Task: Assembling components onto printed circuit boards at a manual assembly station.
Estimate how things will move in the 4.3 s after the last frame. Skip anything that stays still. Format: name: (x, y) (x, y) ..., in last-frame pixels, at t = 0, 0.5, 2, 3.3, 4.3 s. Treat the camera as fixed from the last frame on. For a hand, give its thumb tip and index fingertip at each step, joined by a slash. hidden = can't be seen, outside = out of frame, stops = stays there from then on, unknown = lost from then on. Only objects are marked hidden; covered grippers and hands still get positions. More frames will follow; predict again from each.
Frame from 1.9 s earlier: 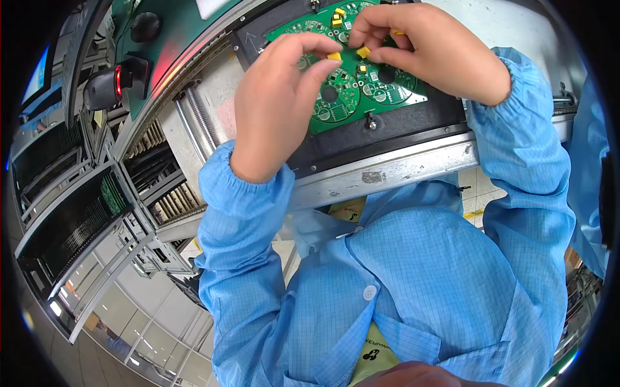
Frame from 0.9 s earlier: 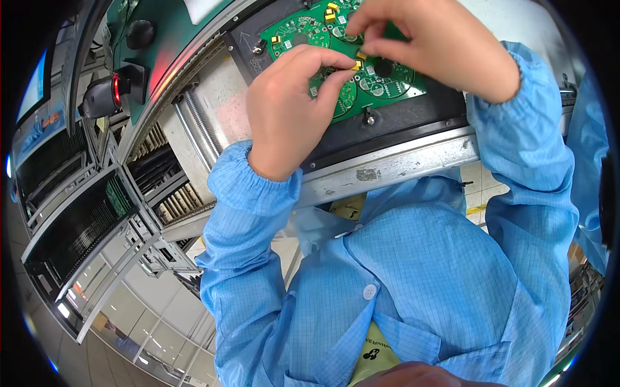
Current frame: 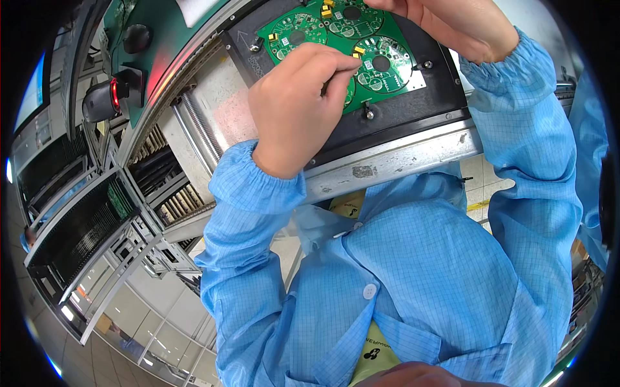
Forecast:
yellow box capacitor: hidden hidden (238, 48) (290, 32) hidden
left hand: (347, 67)/(352, 65) (348, 67)/(354, 65) (215, 32)/(243, 17) (286, 38)/(285, 35) (272, 44)/(275, 13)
right hand: outside outside (295, 19)/(292, 15) outside (333, 59)/(325, 49)

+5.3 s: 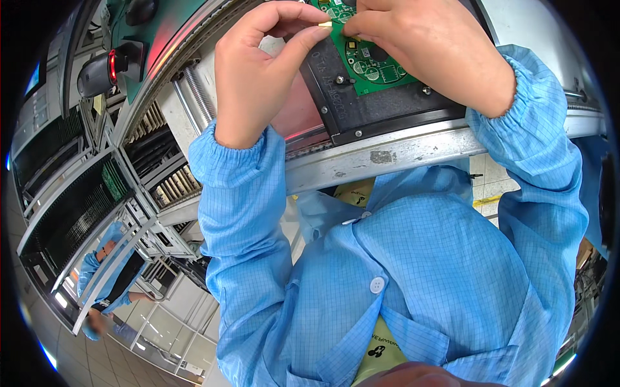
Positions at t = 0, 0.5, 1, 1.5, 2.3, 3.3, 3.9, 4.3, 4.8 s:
yellow box capacitor: (354, 35) (358, 36) (373, 33) (373, 33) (373, 33) (373, 33) (373, 33) (373, 33) hidden
yellow box capacitor: (325, 24) (324, 23) (343, 49) (358, 47) (369, 48) hidden (372, 48) hidden hidden
left hand: (324, 31)/(316, 22) (324, 34)/(325, 19) (333, 54)/(333, 41) (347, 52)/(346, 47) (349, 49)/(361, 51) (365, 52)/(375, 52) (354, 54)/(366, 54) (354, 52)/(373, 53) (272, 26)/(274, 12)
right hand: (386, 46)/(379, 38) (378, 44)/(378, 33) (381, 6)/(386, 2) (378, 2)/outside outside outside outside outside (359, 150)/(346, 126)

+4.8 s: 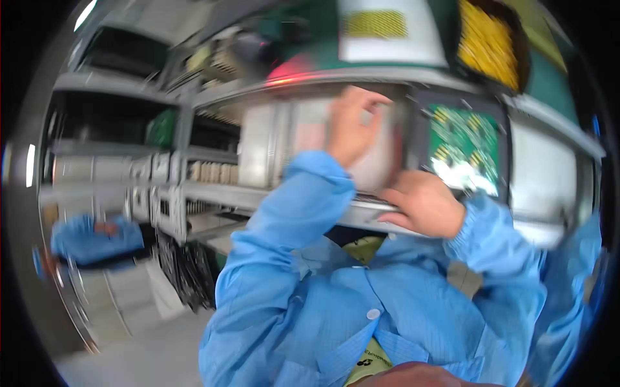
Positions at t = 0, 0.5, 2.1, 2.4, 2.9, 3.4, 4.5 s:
black carrier tray: hidden hidden (288, 133) (311, 125) (315, 129) (314, 129) (377, 126)
left hand: (378, 112)/(386, 105) (241, 198)/(237, 193) (324, 172)/(340, 152) (312, 162)/(296, 130) (273, 137)/(262, 118) (272, 136)/(265, 121) (195, 129)/(192, 128)
right hand: (389, 217)/(388, 198) (481, 151)/(486, 152) (360, 129)/(352, 117) (366, 136)/(364, 124) (364, 145)/(364, 128) (363, 151)/(366, 128) (437, 125)/(440, 113)

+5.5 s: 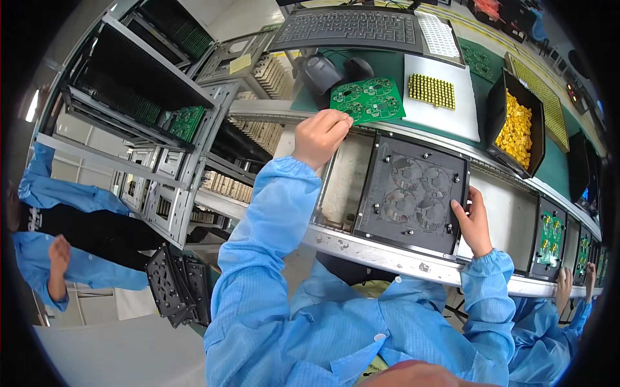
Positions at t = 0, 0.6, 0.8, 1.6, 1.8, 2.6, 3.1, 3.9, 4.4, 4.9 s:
green circuit board panel: (368, 101) (348, 109) (344, 105) (395, 162) (397, 159) (359, 106) (372, 117) (381, 113) (355, 99) (437, 148)
left hand: (347, 126)/(347, 126) (342, 137)/(348, 131) (336, 131)/(343, 125) (362, 167)/(371, 168) (359, 162)/(365, 163) (317, 109)/(318, 108) (334, 113)/(334, 112) (339, 114)/(344, 104) (315, 107)/(320, 99) (404, 180)/(397, 169)
right hand: (455, 204)/(464, 187) (454, 204)/(463, 187) (454, 204)/(464, 188) (444, 178)/(445, 152) (436, 177)/(441, 150) (422, 201)/(419, 179) (432, 191)/(428, 168) (442, 182)/(438, 161) (435, 186)/(430, 173) (457, 172)/(454, 160)

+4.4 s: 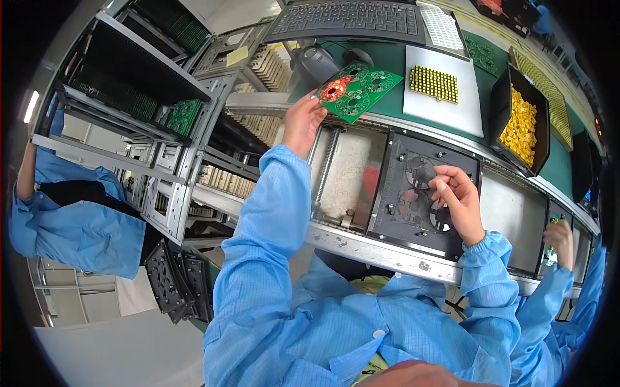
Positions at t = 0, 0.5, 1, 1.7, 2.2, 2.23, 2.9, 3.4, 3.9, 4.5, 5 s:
green circuit board panel: (356, 91) (440, 144) (434, 195) (434, 196) (416, 191) stops
left hand: (314, 99)/(319, 91) (407, 177)/(400, 165) (371, 137)/(366, 132) (406, 182)/(415, 168) (411, 163)/(425, 146) (415, 163)/(430, 145) (424, 179)/(432, 165) (406, 216)/(417, 204) (421, 236)/(435, 235) (407, 93)/(407, 90) (408, 93)/(408, 90)
right hand: (439, 184)/(434, 170) (462, 170)/(459, 156) (460, 179)/(470, 167) (446, 212)/(456, 183) (469, 183)/(477, 177) (472, 180)/(480, 176) (464, 220)/(469, 206) (460, 226)/(470, 225) (458, 232)/(468, 230) (443, 133)/(445, 117) (440, 100)/(444, 98)

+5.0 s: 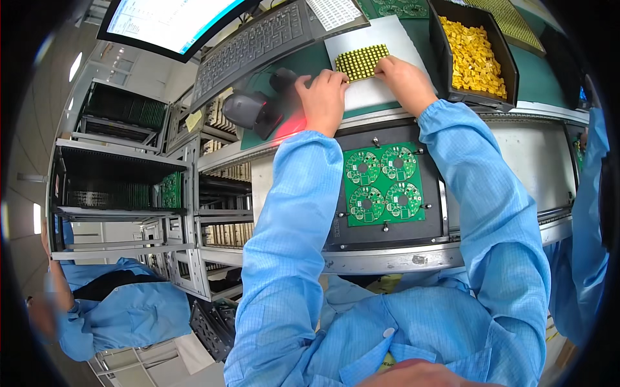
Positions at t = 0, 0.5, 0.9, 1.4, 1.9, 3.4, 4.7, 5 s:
small yellow and black inductor: hidden hidden hidden (433, 143) (438, 139) (410, 183) (406, 185) hidden
left hand: (346, 85)/(344, 82) (346, 85)/(344, 80) (343, 83)/(341, 79) (382, 157)/(384, 153) (377, 158)/(385, 154) (351, 169)/(358, 168) (348, 166)/(357, 161) (359, 165)/(363, 160)
right hand: (380, 75)/(383, 71) (400, 71)/(397, 65) (394, 68)/(396, 62) (432, 142)/(429, 148) (443, 137)/(431, 135) (416, 186)/(413, 179) (413, 188)/(410, 183) (417, 199)/(404, 187)

